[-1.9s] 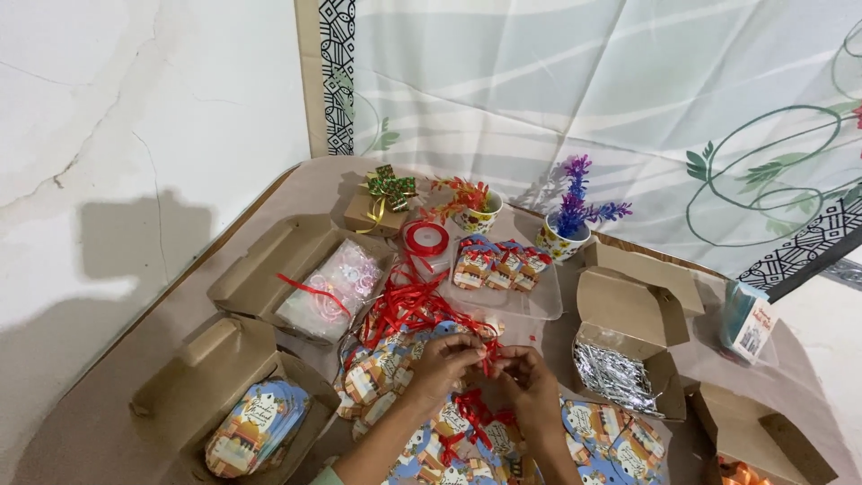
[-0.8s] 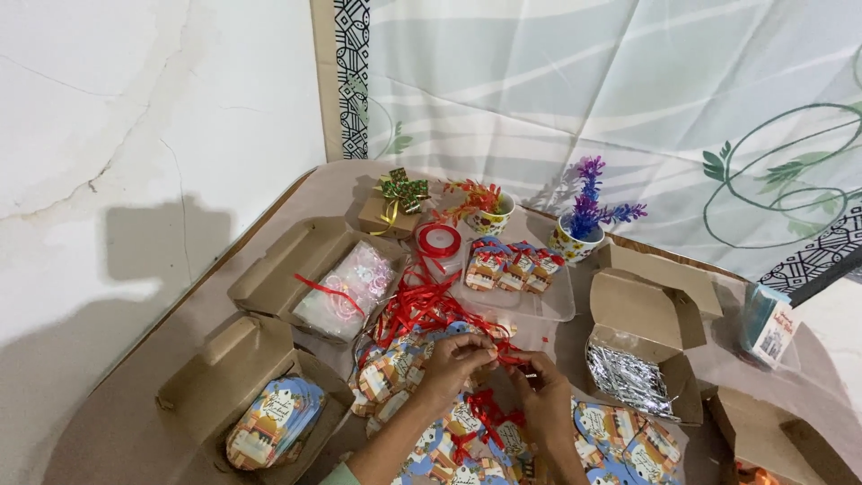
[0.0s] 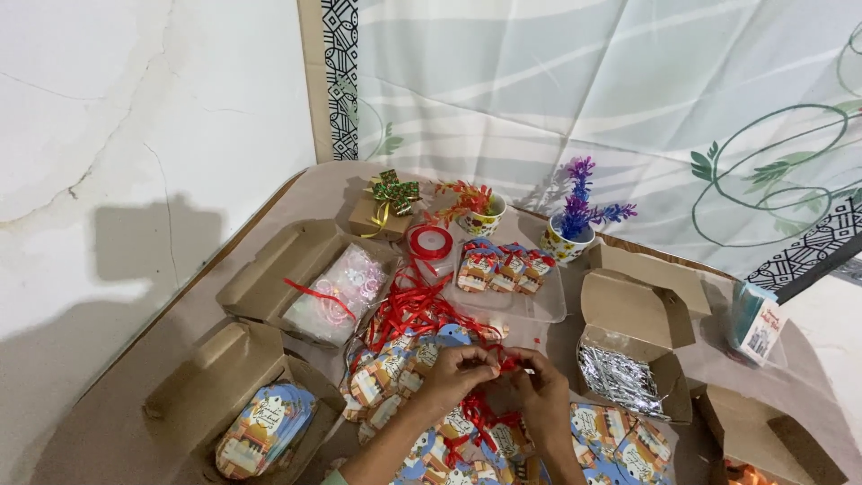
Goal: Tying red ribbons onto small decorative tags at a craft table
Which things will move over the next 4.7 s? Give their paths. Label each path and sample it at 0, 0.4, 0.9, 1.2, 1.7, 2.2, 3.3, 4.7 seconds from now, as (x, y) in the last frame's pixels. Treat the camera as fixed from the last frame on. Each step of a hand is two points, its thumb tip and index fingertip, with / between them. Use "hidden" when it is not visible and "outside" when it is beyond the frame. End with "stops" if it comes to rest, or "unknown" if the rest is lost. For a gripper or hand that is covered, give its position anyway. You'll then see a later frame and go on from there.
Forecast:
right hand: (517, 370)/(503, 353) (519, 357)/(518, 345) (513, 361)/(508, 361) (509, 369)/(503, 373) stops

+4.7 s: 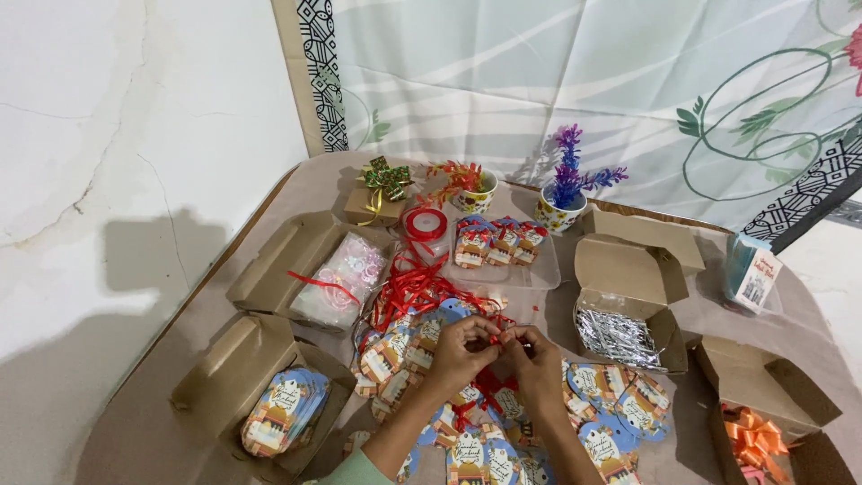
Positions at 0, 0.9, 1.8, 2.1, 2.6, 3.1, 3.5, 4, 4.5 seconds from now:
blue and orange decorative tag: hidden hidden (410, 308) (417, 303) (494, 324) (497, 327) (503, 333) (500, 332) (501, 341)
left hand: (506, 343)/(500, 337) (430, 364)/(432, 329) (397, 331)/(398, 295) (406, 307)/(414, 293) (493, 329)/(494, 323) (499, 335)/(500, 331) (498, 341)/(496, 339) (495, 336)/(504, 329) (493, 331)/(500, 326)
right hand: (506, 334)/(500, 339) (531, 329)/(524, 340) (527, 334)/(518, 340) (526, 333)/(518, 340) (508, 338)/(500, 342) (508, 340)/(498, 343) (509, 340)/(499, 346) (508, 342)/(505, 337) (513, 339)/(517, 332)

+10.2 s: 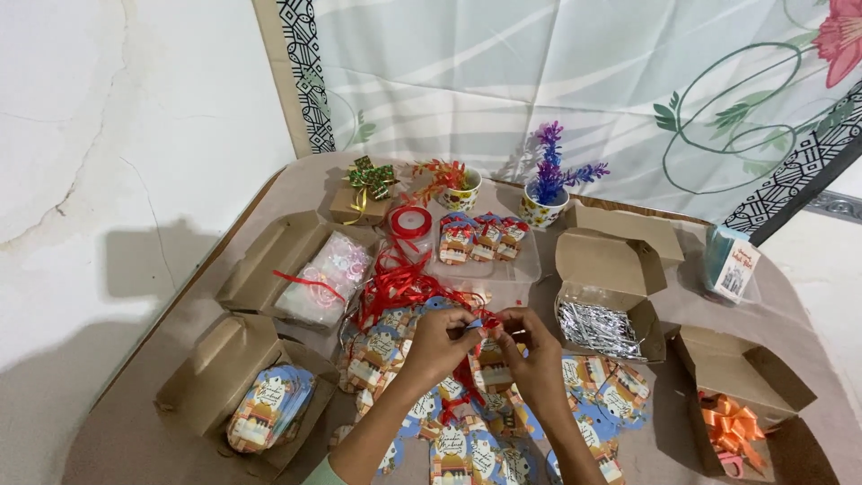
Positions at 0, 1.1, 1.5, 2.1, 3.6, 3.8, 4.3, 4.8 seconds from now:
red ribbon piece: (489, 325) (484, 323) (486, 320) (486, 323) (476, 329) (475, 331) (523, 274) (506, 227)
blue and orange decorative tag: (490, 342) (495, 346) (491, 339) (490, 339) (481, 344) (478, 345) (515, 285) (503, 241)
left hand: (488, 331)/(483, 340) (477, 320)/(482, 313) (484, 330)/(484, 315) (478, 330)/(482, 313) (482, 367)/(478, 355) (476, 365)/(473, 365) (464, 355)/(467, 351) (466, 354)/(467, 350)
right hand: (494, 329)/(495, 321) (505, 323)/(509, 323) (488, 335)/(498, 323) (494, 334)/(499, 322) (496, 352)/(501, 351) (498, 352)/(498, 354) (536, 300)/(532, 300) (514, 259)/(504, 262)

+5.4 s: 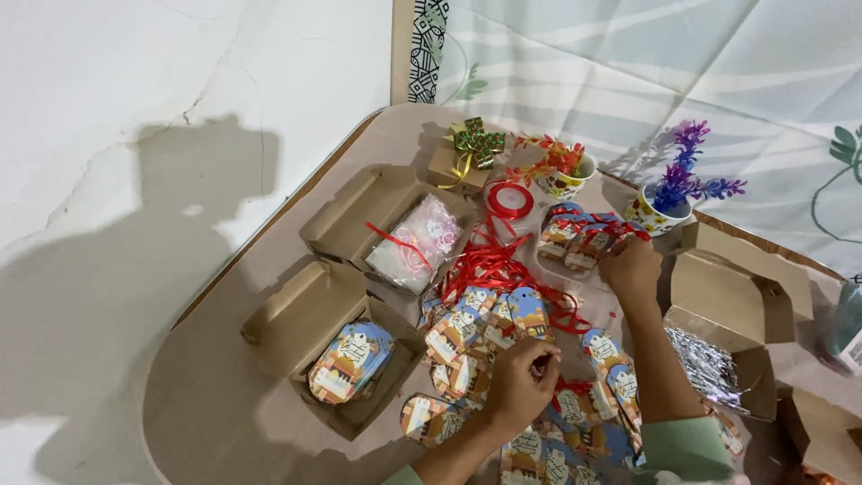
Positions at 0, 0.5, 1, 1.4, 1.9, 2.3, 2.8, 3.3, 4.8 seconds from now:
blue and orange decorative tag: (609, 244) (592, 247) stops
blue and orange decorative tag: (528, 314) (528, 314) (528, 314) (528, 314) (536, 316) (556, 345) stops
red ribbon piece: hidden hidden hidden hidden (573, 321) (572, 319) (609, 318) (566, 352) (557, 355)
left hand: (558, 359)/(559, 351) (558, 358)/(560, 350) (558, 357)/(559, 347) (556, 357)/(556, 349) (544, 357)/(550, 346) (554, 369)/(562, 363) (543, 354)/(548, 337) (549, 357)/(556, 331) (545, 352)/(544, 345)
right hand: (606, 256)/(616, 267) (573, 262)/(568, 270) (569, 258)/(580, 276) (600, 318)/(598, 321) (585, 362)/(575, 339) (585, 355)/(569, 325) (618, 324)/(619, 316) (552, 357)/(538, 354) (581, 342)/(584, 325)

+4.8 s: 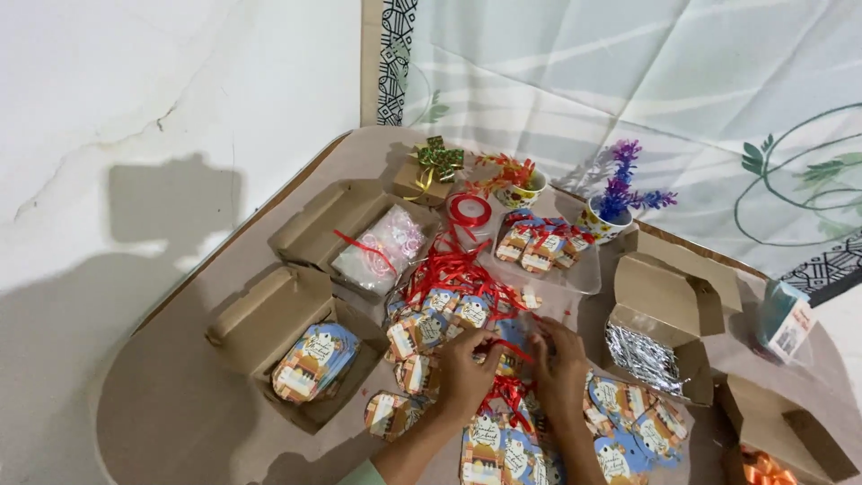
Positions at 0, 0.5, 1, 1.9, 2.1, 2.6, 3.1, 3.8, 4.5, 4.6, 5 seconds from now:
left hand: (501, 346)/(500, 339) (505, 351)/(507, 340) (500, 349)/(502, 335) (494, 331)/(495, 340) (485, 326)/(487, 330) (487, 328)/(485, 331) (506, 345)/(509, 345) stops
right hand: (534, 335)/(537, 321) (516, 347)/(511, 345) (513, 349)/(507, 343) (518, 355)/(505, 346) (507, 351)/(502, 353) (524, 355)/(525, 356) (530, 347)/(523, 345) (514, 350)/(511, 346) (519, 351)/(522, 340) (516, 352)/(516, 338) (513, 351)/(509, 347)

